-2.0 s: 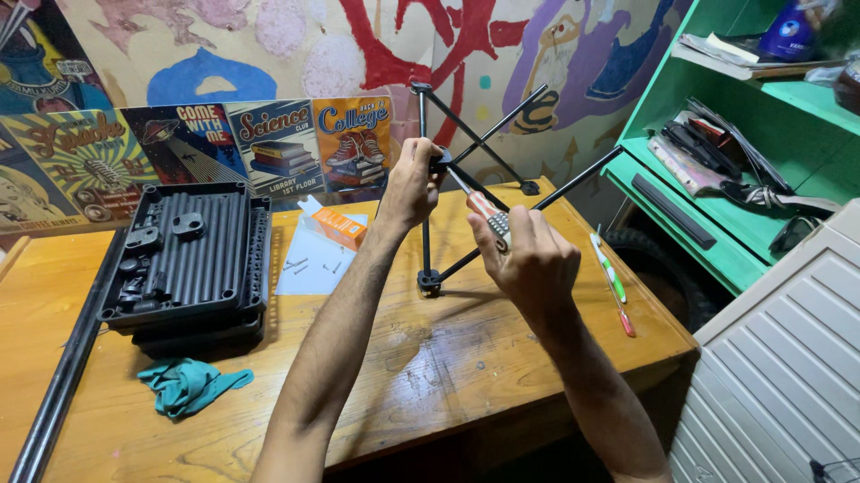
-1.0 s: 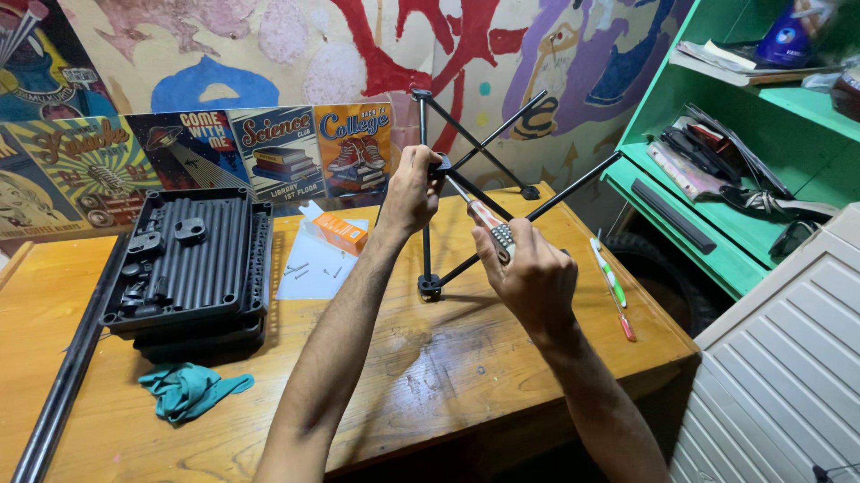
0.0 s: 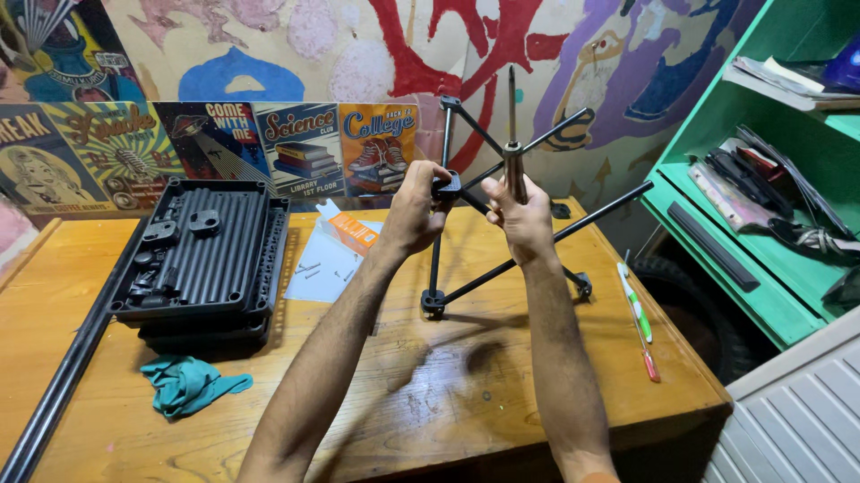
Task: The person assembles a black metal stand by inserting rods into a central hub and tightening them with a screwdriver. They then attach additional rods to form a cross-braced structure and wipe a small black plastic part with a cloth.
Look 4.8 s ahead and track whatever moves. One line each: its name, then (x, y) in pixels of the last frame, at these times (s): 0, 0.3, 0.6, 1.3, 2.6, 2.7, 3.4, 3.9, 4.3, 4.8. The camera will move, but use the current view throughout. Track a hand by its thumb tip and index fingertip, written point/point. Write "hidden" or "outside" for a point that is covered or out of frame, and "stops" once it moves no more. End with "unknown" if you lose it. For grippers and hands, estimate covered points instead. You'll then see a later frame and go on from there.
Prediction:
screwdriver with red, black and white handle: (513, 150) (475, 162) (477, 158) (461, 161) (457, 163) (455, 165) (446, 173) (441, 176) stops
left hand: (453, 198)/(444, 174) (446, 200)/(440, 175) (453, 195)/(441, 170) (441, 185)/(431, 181) (441, 183)/(431, 179) (440, 185)/(425, 183) (429, 187)/(423, 188) (429, 186)/(420, 192) (428, 191)/(421, 191) (416, 194)/(432, 199)
right hand: (487, 181)/(500, 191) (460, 197)/(471, 185) (458, 191)/(469, 179) (447, 187)/(462, 180) (447, 183)/(464, 179) (446, 185)/(462, 180) (440, 188)/(460, 186) (438, 191)/(457, 189) (437, 191)/(452, 186) (432, 194)/(448, 188)

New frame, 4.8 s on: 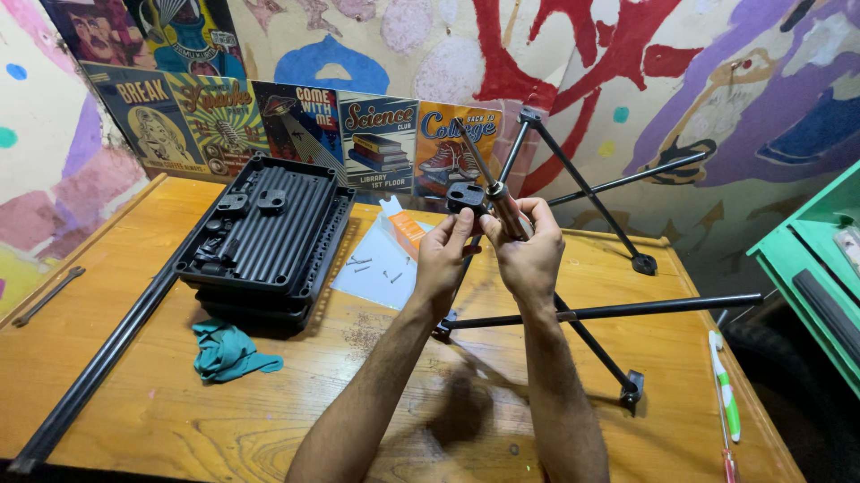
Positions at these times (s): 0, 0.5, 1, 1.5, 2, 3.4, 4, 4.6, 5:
screwdriver with red, black and white handle: (496, 190) (513, 191) (425, 381) (425, 381) (425, 381) (430, 188) (450, 172) (438, 172) (421, 176)
black metal cross-braced rod stand: (543, 255) (540, 258) (535, 267) (534, 263) (522, 269) (535, 257) (552, 242) (545, 241) (536, 236)
left hand: (467, 212)/(485, 219) (469, 217)/(471, 222) (457, 217)/(453, 213) (457, 221)/(454, 215) (448, 314)/(418, 314) (462, 212)/(460, 177) (485, 188)/(479, 162) (476, 189)/(467, 158) (467, 187)/(456, 176)
right hand: (484, 216)/(504, 212) (487, 214)/(502, 200) (502, 200)/(495, 225) (473, 201)/(486, 204) (443, 227)/(451, 196) (476, 220)/(490, 178) (498, 195)/(511, 178) (483, 192)/(496, 183) (475, 185)/(490, 168)

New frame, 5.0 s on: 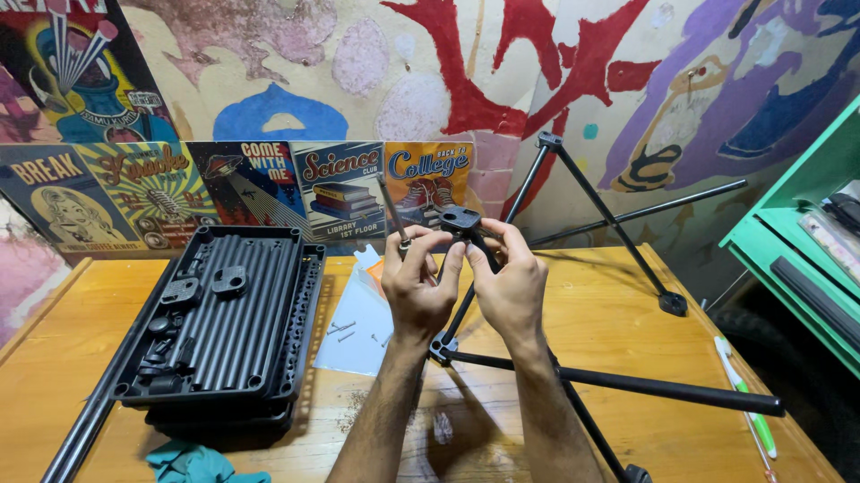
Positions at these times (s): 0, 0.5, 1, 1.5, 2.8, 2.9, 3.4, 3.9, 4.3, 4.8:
screwdriver with red, black and white handle: (406, 243) (405, 241) (410, 242) (411, 242) (402, 247) (400, 246) (397, 244) (401, 246) (393, 245) (379, 263)
left hand: (460, 248)/(447, 237) (450, 241)/(443, 234) (454, 246)/(448, 242) (464, 241)/(456, 235) (449, 245)/(436, 239) (446, 245)/(437, 240) (452, 244)/(441, 246) (449, 242)/(441, 236) (444, 242)/(438, 244) (392, 267)/(391, 260)
right hand: (468, 243)/(482, 220) (462, 248)/(474, 225) (464, 251)/(480, 217) (474, 251)/(491, 212) (459, 255)/(473, 216) (459, 255)/(471, 215) (462, 256)/(471, 240) (460, 251)/(478, 247) (454, 254)/(474, 254) (463, 253)/(478, 219)

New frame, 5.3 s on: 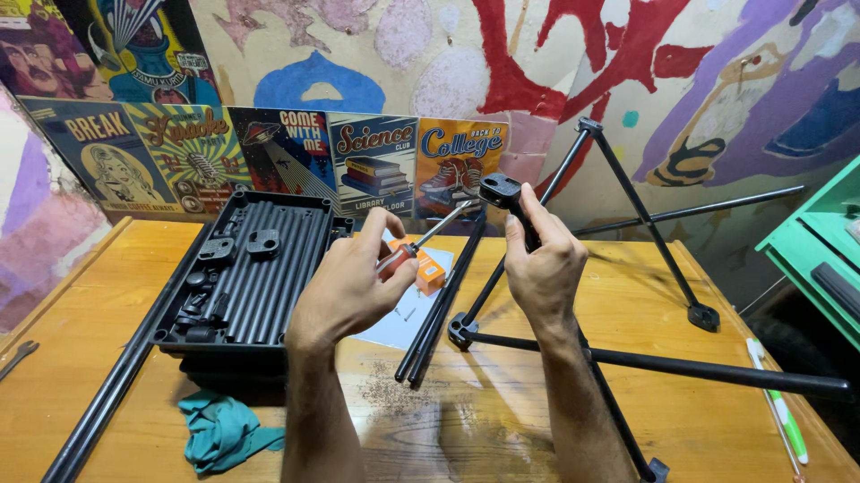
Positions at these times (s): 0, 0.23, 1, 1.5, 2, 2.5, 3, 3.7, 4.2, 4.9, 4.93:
screwdriver with red, black and white handle: (410, 250) (417, 250) (423, 248) (422, 247) (422, 237) (427, 229) (412, 230) (408, 232) (418, 232) (420, 241) (420, 241)
left hand: (414, 259)/(399, 235) (412, 263)/(409, 242) (417, 259)/(416, 241) (422, 263)/(416, 248) (423, 255)/(407, 242) (414, 248)/(390, 246) (407, 230)/(413, 213) (401, 231)/(402, 221) (415, 244)/(396, 235) (417, 256)/(397, 245) (418, 258)/(396, 247)
right hand: (511, 216)/(528, 181) (509, 215)/(524, 181) (503, 219)/(520, 191) (498, 218)/(514, 192) (512, 214)/(517, 206) stops

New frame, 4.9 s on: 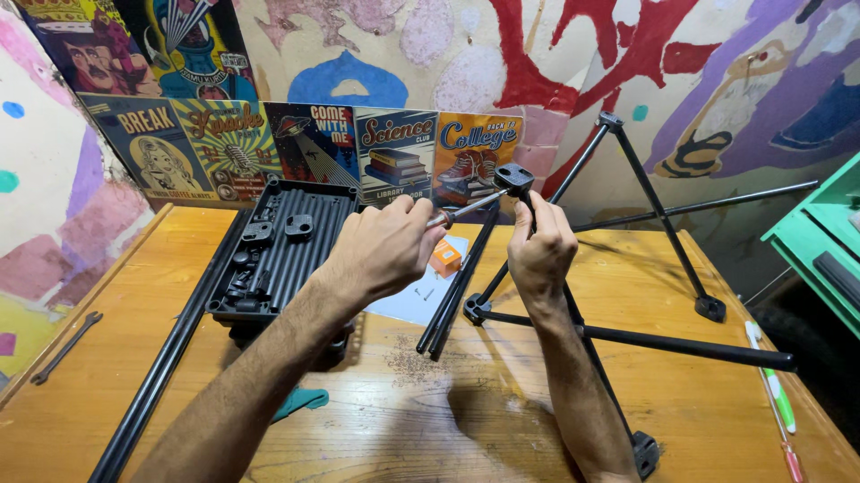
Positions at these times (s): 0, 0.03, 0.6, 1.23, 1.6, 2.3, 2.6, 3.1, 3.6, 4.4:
left hand: (440, 231)/(422, 223) (440, 233)/(421, 224) (435, 229)/(414, 233) (444, 215)/(435, 213) (447, 220)/(423, 233) (437, 223)/(430, 217) (455, 219)/(431, 233) (439, 227)/(431, 221) (449, 228)/(430, 245) (462, 226)/(440, 242)

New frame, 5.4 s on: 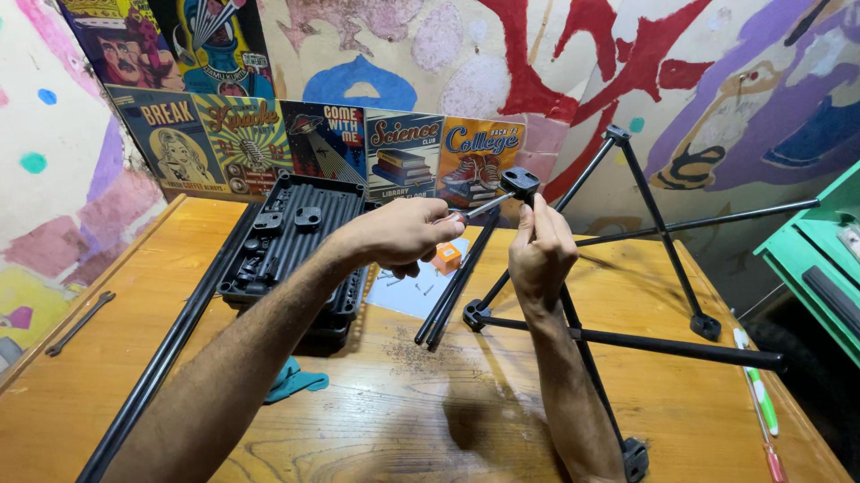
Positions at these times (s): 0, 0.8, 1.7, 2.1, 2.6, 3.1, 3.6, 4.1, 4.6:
screwdriver with red, black and white handle: (458, 219) (458, 222) (458, 228) (453, 223) (450, 215) (446, 224) (449, 235) (445, 231) (457, 233)
black metal cross-braced rod stand: (578, 262) (578, 263) (579, 263) (580, 262) (575, 261) (565, 265) stops
left hand: (457, 224)/(438, 240) (462, 233)/(447, 244) (457, 229)/(437, 243) (450, 230)/(437, 230) (445, 224)/(421, 227) (448, 229)/(432, 245) (431, 232)/(428, 224) (453, 236)/(432, 269) (432, 239)/(428, 227)
right hand: (527, 209)/(539, 195) (528, 208)/(538, 194) (526, 211)/(536, 197) (526, 210)/(537, 197) (525, 207)/(535, 198) (521, 209)/(526, 213) (515, 209)/(523, 213) (511, 214)/(519, 215) (523, 206)/(532, 214)

